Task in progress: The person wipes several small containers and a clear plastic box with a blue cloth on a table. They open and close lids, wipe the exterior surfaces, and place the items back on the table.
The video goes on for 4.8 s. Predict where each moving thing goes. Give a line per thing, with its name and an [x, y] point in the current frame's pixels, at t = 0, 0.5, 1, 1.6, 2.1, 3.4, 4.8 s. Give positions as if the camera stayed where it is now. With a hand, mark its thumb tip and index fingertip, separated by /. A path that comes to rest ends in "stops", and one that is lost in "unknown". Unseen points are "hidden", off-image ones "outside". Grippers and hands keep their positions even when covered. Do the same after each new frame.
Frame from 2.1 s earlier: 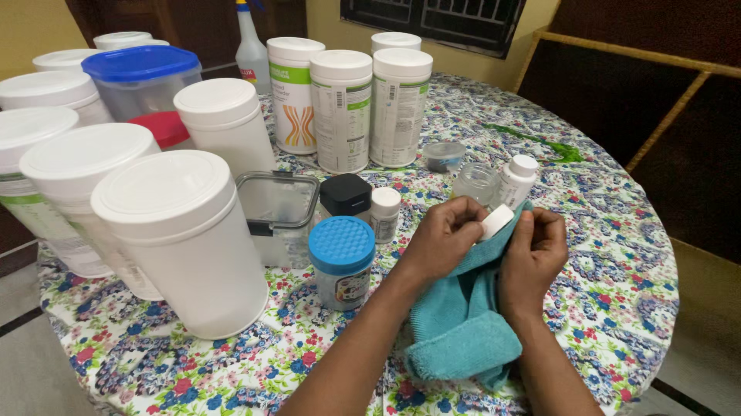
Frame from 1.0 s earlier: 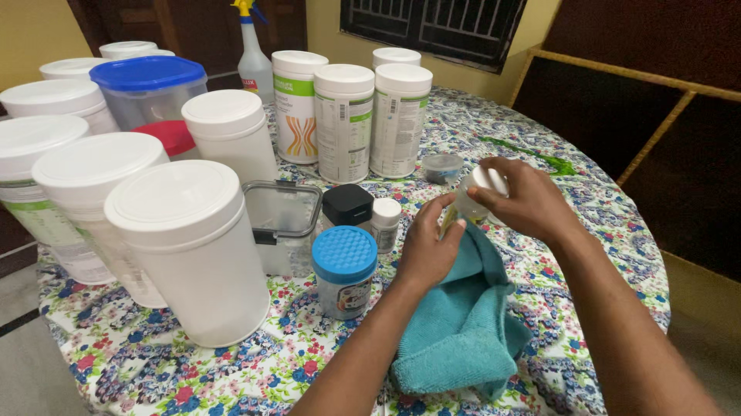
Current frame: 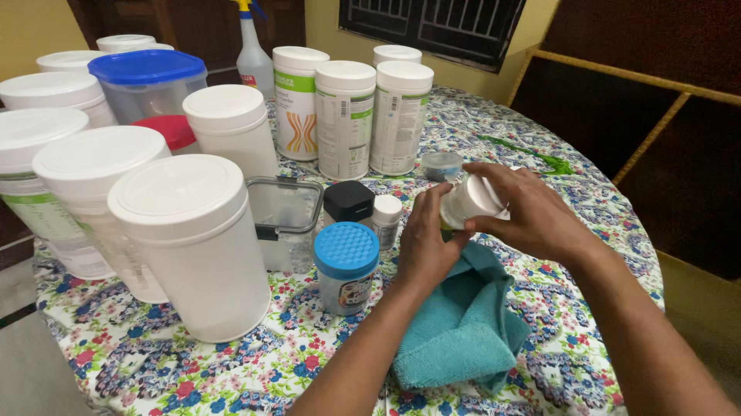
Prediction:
teal cloth: [459, 321] [459, 321] [459, 321] [459, 321] [459, 321] [459, 321] [495, 287]
white jar lid: [480, 196] [482, 206] [482, 205] [480, 206] [507, 177] [511, 181] [511, 181]
clear jar with yellow label: [457, 208] [462, 215] [460, 212] [458, 215] [489, 213] [501, 208] [501, 208]
square jar with black lid: [348, 207] [348, 207] [348, 207] [348, 207] [348, 207] [346, 200] [442, 184]
left hand: [473, 223]/[448, 187] [468, 237]/[463, 190] [468, 233]/[459, 188] [474, 235]/[456, 191] [465, 230]/[440, 176] [337, 202]/[318, 191] [462, 195]/[415, 148]
right hand: [466, 229]/[468, 169] [469, 226]/[498, 202] [473, 230]/[477, 165] [463, 236]/[470, 175] [491, 188]/[512, 170] [336, 207]/[348, 178] [532, 193]/[525, 204]

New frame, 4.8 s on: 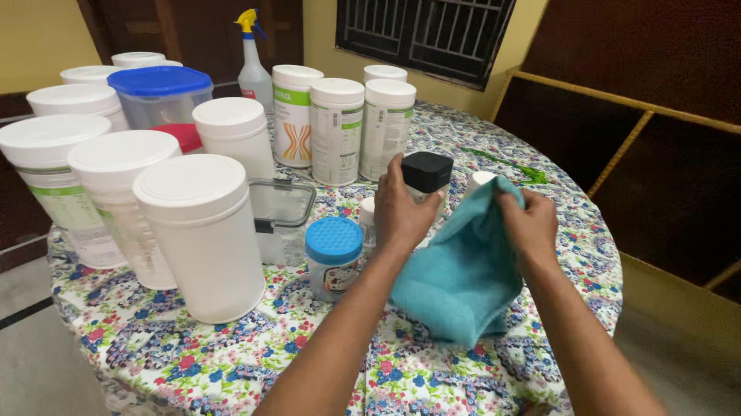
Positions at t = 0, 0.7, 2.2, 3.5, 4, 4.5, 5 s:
teal cloth: [463, 268] [486, 274] [465, 265] [462, 270] [465, 268] [464, 260] [473, 256]
square jar with black lid: [423, 185] [423, 219] [419, 236] [429, 243] [426, 248] [413, 246] [419, 222]
left hand: [440, 194]/[399, 154] [430, 223]/[412, 203] [407, 216]/[426, 220] [416, 223]/[432, 227] [414, 221]/[433, 226] [407, 214]/[427, 218] [400, 220]/[429, 224]
right hand: [500, 193]/[496, 203] [441, 222]/[453, 194] [429, 236]/[430, 207] [450, 227]/[448, 200] [442, 230]/[438, 207] [419, 244]/[420, 213] [411, 256]/[414, 220]

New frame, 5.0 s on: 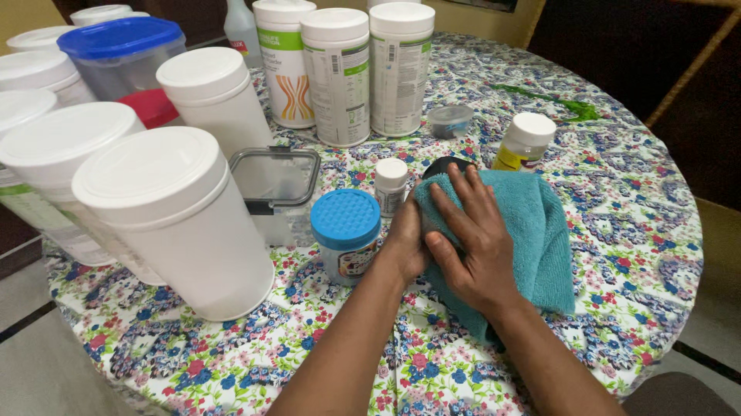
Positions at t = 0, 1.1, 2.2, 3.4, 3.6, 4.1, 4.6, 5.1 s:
teal cloth: [523, 237] [526, 252] [482, 277] [497, 250] [480, 285] [490, 263] [473, 297] [473, 295]
square jar with black lid: [443, 185] [453, 227] [484, 183] [461, 188] [473, 190] [452, 190] [473, 171] [473, 174]
left hand: [419, 184]/[455, 186] [442, 189]/[462, 197] [482, 220]/[479, 139] [458, 174]/[460, 172] [465, 170]/[479, 164] [464, 171]/[466, 169] [508, 195]/[444, 127] [505, 198]/[455, 130]
right hand: [436, 233]/[438, 187] [468, 206]/[471, 165] [535, 192]/[527, 164] [491, 203]/[504, 153] [524, 191]/[504, 161] [477, 206]/[511, 154] [528, 188]/[480, 174] [523, 192]/[490, 177]

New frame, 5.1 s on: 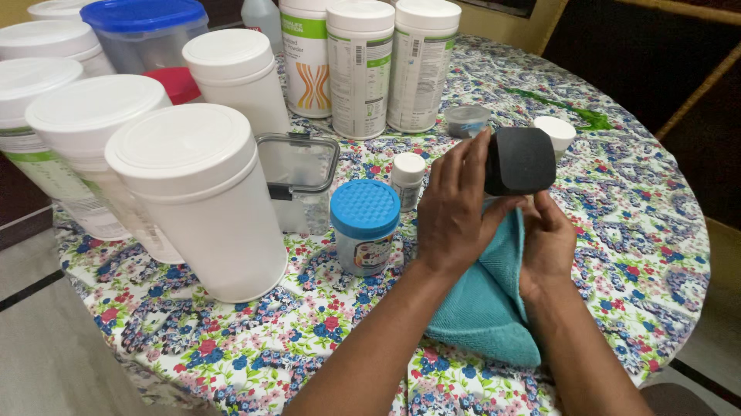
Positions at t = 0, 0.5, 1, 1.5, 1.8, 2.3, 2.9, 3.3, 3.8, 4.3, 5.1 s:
teal cloth: [486, 295] [493, 297] [498, 281] [499, 273] [498, 274] [509, 283] [540, 372] stops
square jar with black lid: [514, 169] [524, 173] [650, 166] [603, 157] [601, 159] [610, 169] stops
small jar with blue lid: [365, 228] [365, 228] [365, 228] [365, 228] [365, 228] [365, 228] [375, 239] [386, 208] [432, 227] [481, 194] [388, 247]
clear plastic box: [296, 198] [296, 198] [296, 198] [296, 198] [296, 198] [296, 198] [296, 198] [296, 198] [296, 198] [302, 189] [376, 60]
clear box lid with grey rim: [295, 164] [295, 164] [295, 164] [295, 164] [295, 164] [295, 164] [295, 164] [295, 164] [295, 164] [302, 159] [357, 21]
left hand: [527, 198]/[482, 127] [528, 209]/[495, 141] [534, 257]/[517, 230] [531, 252]/[514, 229] [530, 254]/[512, 231] [533, 254]/[521, 225] [403, 255]/[393, 172] [410, 226]/[402, 144] [416, 164]/[395, 134] [326, 184]/[323, 161] [397, 82]/[409, 13]
right hand: [541, 194]/[508, 178] [540, 193]/[548, 152] [650, 162]/[679, 146] [590, 155]/[633, 141] [590, 157]/[628, 144] [614, 158]/[660, 137] [485, 128]/[498, 91] [386, 258]/[409, 146] [398, 246]/[420, 184] [435, 191]/[466, 169] [357, 240]/[383, 182]

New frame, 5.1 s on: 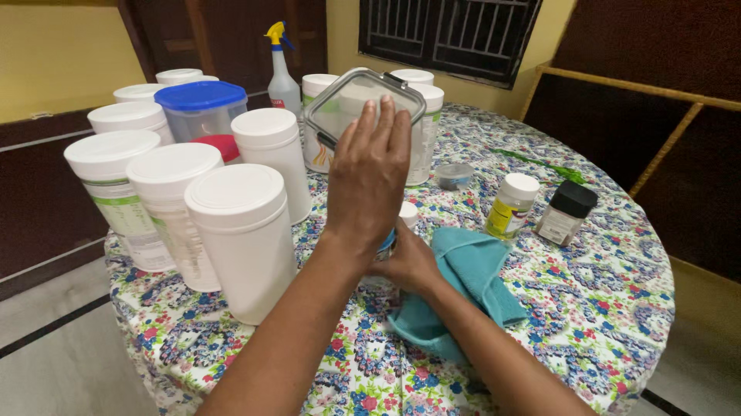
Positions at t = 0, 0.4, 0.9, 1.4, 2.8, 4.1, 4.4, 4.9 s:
teal cloth: [465, 289] [465, 289] [465, 289] [465, 289] [465, 289] [465, 289] [465, 289] [489, 317]
small jar with blue lid: [382, 252] [355, 238] [355, 238] [357, 226] [328, 229] stops
clear plastic box: [376, 136] [408, 144] [492, 234] [478, 250] [431, 253] [416, 271] [418, 285] [418, 285]
clear box lid with grey rim: [364, 110] [400, 112] [478, 195] [466, 218] [431, 227] [425, 237] [437, 213] [429, 190]
left hand: [391, 150]/[398, 108] [417, 162]/[432, 116] [468, 231]/[495, 191] [354, 233]/[360, 196] [404, 214]/[398, 233] [399, 215]/[387, 208] [407, 198]/[390, 185] [405, 174]/[406, 176]
right hand: [361, 268]/[382, 221] [407, 284]/[421, 267] [560, 211]/[488, 207] [515, 227]/[483, 227] [472, 225]/[452, 232] [453, 222]/[464, 233] [471, 194]/[478, 208] [487, 248]/[484, 230]

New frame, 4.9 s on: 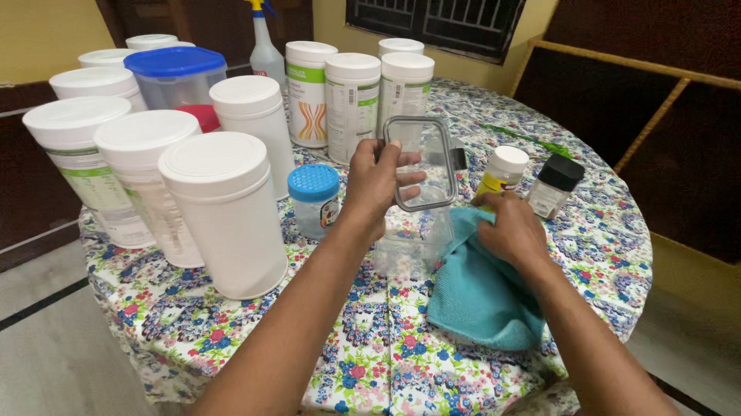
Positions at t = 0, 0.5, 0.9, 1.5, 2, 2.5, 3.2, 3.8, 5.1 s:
teal cloth: [480, 283] [476, 287] [490, 249] [483, 226] [489, 229] [478, 289] [509, 249] [478, 277] [499, 275]
clear box lid with grey rim: [420, 162] [417, 171] [413, 172] [422, 147] [435, 151] [464, 163] [448, 180] [428, 192] [444, 179]
left hand: [396, 143]/[397, 146] [397, 152]/[395, 150] [400, 154]/[394, 144] [416, 133]/[418, 126] [426, 138]/[433, 133] [422, 135]/[430, 120] [446, 116]/[437, 118] [411, 122]/[447, 128] [424, 121]/[462, 122]
right hand: [477, 221]/[475, 203] [474, 236]/[467, 217] [504, 191]/[504, 186] [422, 215]/[441, 157] [430, 215]/[445, 152] [489, 163]/[499, 152] [441, 199]/[458, 151] [441, 193]/[438, 165] [470, 210]/[457, 193]

